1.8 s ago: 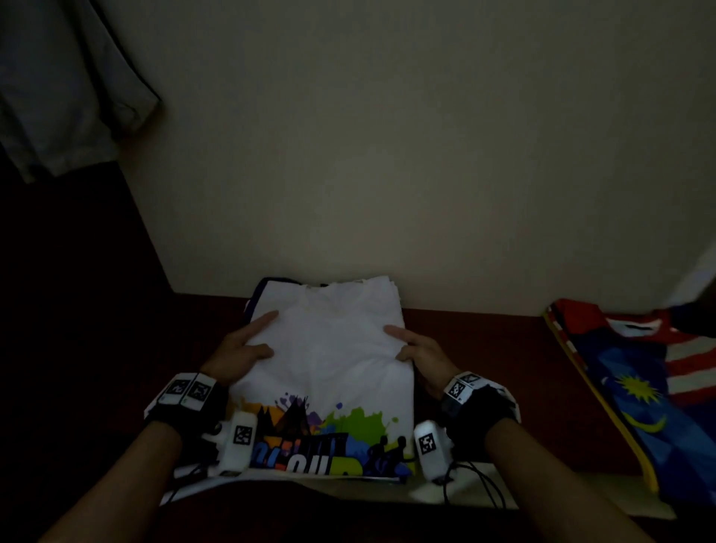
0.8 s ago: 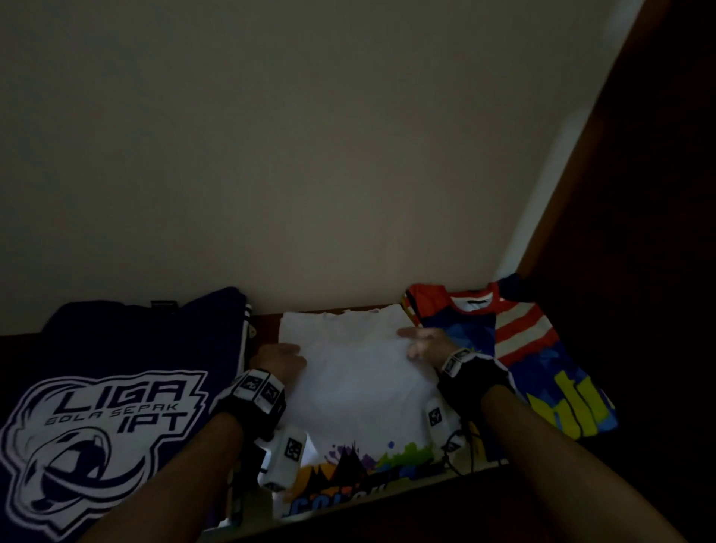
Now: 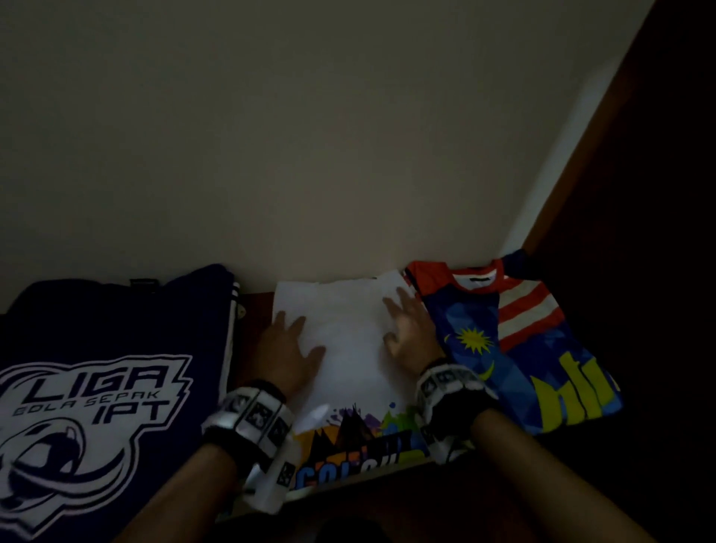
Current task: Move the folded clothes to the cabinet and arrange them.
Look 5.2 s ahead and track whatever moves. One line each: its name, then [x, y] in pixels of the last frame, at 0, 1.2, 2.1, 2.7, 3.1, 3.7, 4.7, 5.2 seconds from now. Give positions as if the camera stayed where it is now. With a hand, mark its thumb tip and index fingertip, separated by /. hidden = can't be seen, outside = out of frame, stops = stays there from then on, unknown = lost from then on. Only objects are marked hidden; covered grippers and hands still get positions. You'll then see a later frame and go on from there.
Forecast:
white T-shirt with colourful print: [347, 375] [370, 367] stops
purple LIGA T-shirt: [101, 397] [146, 376] [141, 378] [142, 385] [138, 393] [141, 397] [294, 387] [358, 364]
left hand: [321, 341]/[298, 312] outside outside outside outside outside [174, 365]/[184, 299] [310, 379]/[274, 329]
right hand: [385, 329]/[386, 296] [170, 481]/[195, 472] [179, 465]/[210, 440] [191, 464]/[217, 421] [173, 427]/[203, 379] [159, 387]/[178, 342] [361, 382]/[362, 306] [442, 349]/[443, 321]

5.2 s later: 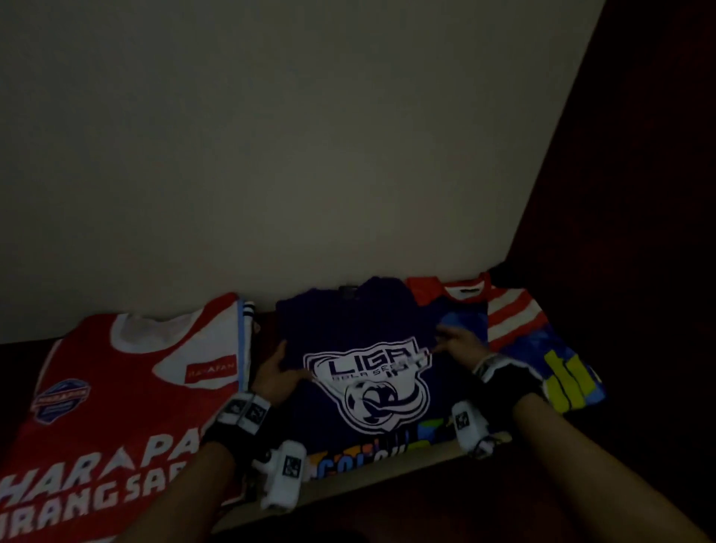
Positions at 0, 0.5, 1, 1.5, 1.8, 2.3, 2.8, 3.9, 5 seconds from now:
red HARAPAN jersey: [123, 420] [123, 420] [123, 420] [123, 420] [123, 420] [123, 420] [123, 420] [189, 396] [42, 422]
white bwin jersey: hidden hidden hidden hidden hidden hidden hidden [142, 523] outside
left hand: [322, 378]/[289, 339] [317, 398]/[303, 414] [310, 410]/[296, 401] [309, 329]/[275, 339] [299, 298]/[281, 313] [291, 301]/[288, 305] [340, 334]/[314, 312] [48, 440]/[28, 435] outside
right hand: [437, 351]/[437, 327] [437, 374]/[447, 366] [464, 388]/[452, 371] [420, 329]/[442, 325] [390, 287]/[409, 285] [411, 279]/[415, 278] [385, 318]/[398, 300] [216, 413]/[243, 382] [8, 502]/[34, 513]

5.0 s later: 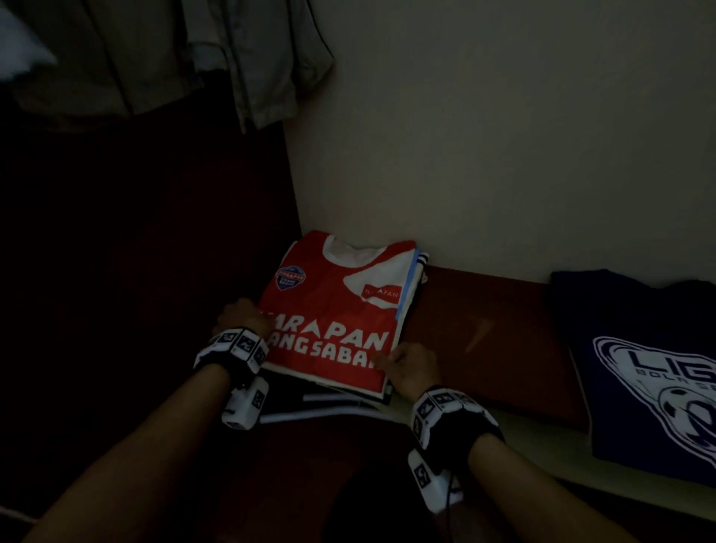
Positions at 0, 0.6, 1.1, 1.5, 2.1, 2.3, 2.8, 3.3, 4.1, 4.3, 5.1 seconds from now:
red HARAPAN jersey: [336, 311] [335, 306] [340, 304] [339, 317] [345, 326] [345, 326] [439, 343] [475, 358] [471, 360] [470, 357] [480, 343]
white bwin jersey: [324, 383] [304, 312] stops
left hand: [273, 319]/[256, 321] [245, 308]/[236, 317] [255, 323]/[239, 314] [273, 330]/[250, 331] [295, 297]/[274, 277] [297, 298]/[296, 269] [392, 300]/[389, 275] [450, 301]/[430, 289] [438, 277]/[433, 265] [427, 272]/[424, 252] [479, 355]/[451, 318]
right hand: [370, 355]/[388, 369] [364, 349]/[371, 356] [405, 350]/[402, 339] [396, 333]/[405, 331] [400, 307]/[414, 288] [408, 309]/[404, 286] [510, 328]/[512, 302] [537, 314]/[538, 305] [540, 294]/[530, 287] [549, 297]/[548, 273] [508, 365]/[508, 336]

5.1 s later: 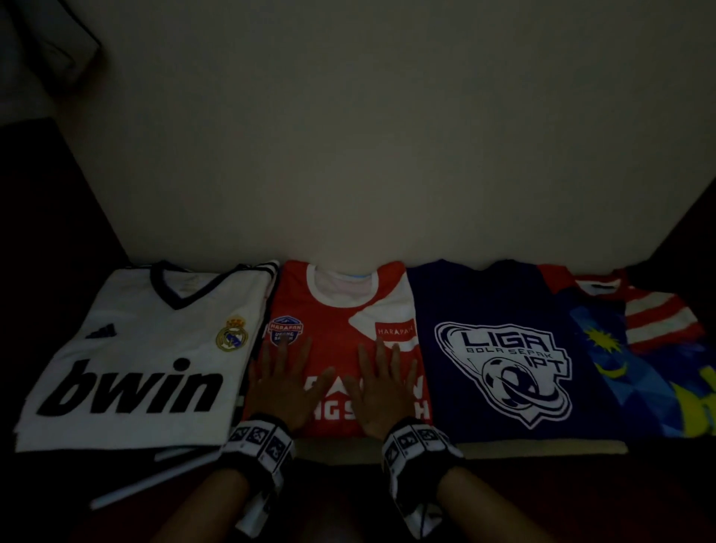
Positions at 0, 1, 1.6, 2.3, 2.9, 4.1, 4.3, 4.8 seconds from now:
red HARAPAN jersey: [339, 353] [372, 343] stops
white bwin jersey: [151, 358] [177, 351] [171, 336] [183, 345] [190, 353] [191, 354] [244, 353] [341, 289]
left hand: [331, 369]/[305, 334] [62, 408]/[52, 406] [30, 378]/[34, 382] [62, 386]/[67, 395] [105, 347]/[93, 332] [115, 329]/[117, 300] [181, 323]/[173, 288] [278, 259]/[270, 223]
right hand: [350, 378]/[361, 341] [193, 450]/[200, 412] [222, 365]/[221, 361] [248, 378]/[243, 368] [243, 354]/[249, 348] [241, 326]/[257, 278] [305, 331]/[318, 275] [406, 262]/[403, 228]

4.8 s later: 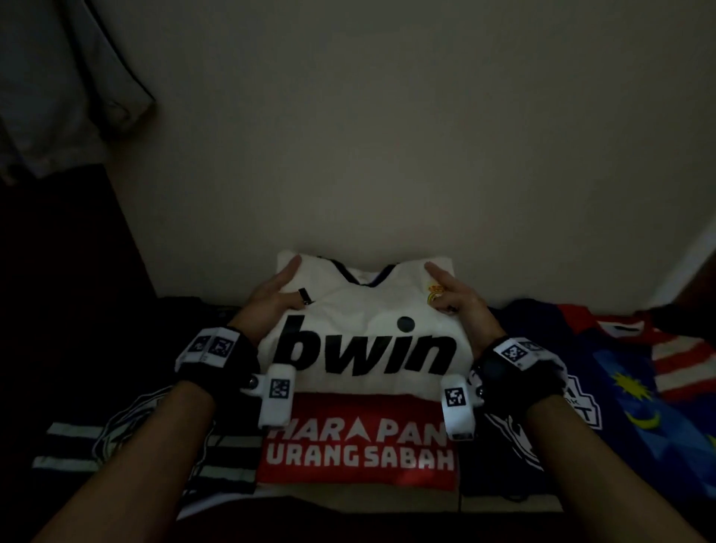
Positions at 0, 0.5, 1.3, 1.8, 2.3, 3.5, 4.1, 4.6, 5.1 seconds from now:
white bwin jersey: [364, 327] [362, 387] [363, 397] [360, 405] [360, 402] [371, 397] stops
black T-shirt with round green logo: [140, 409] [140, 409] [140, 409] [140, 409] [140, 409] [140, 409] [171, 402] [167, 405] [165, 399]
left hand: [304, 296]/[296, 260] [306, 368]/[287, 395] [298, 362]/[258, 370] unknown
right hand: [430, 302]/[426, 268] [407, 376]/[424, 368] [410, 377]/[435, 369] [424, 310]/[436, 317] [433, 311]/[435, 316] [209, 388]/[232, 351] [231, 472]/[219, 420] [208, 496]/[216, 428] [228, 475]/[248, 470]

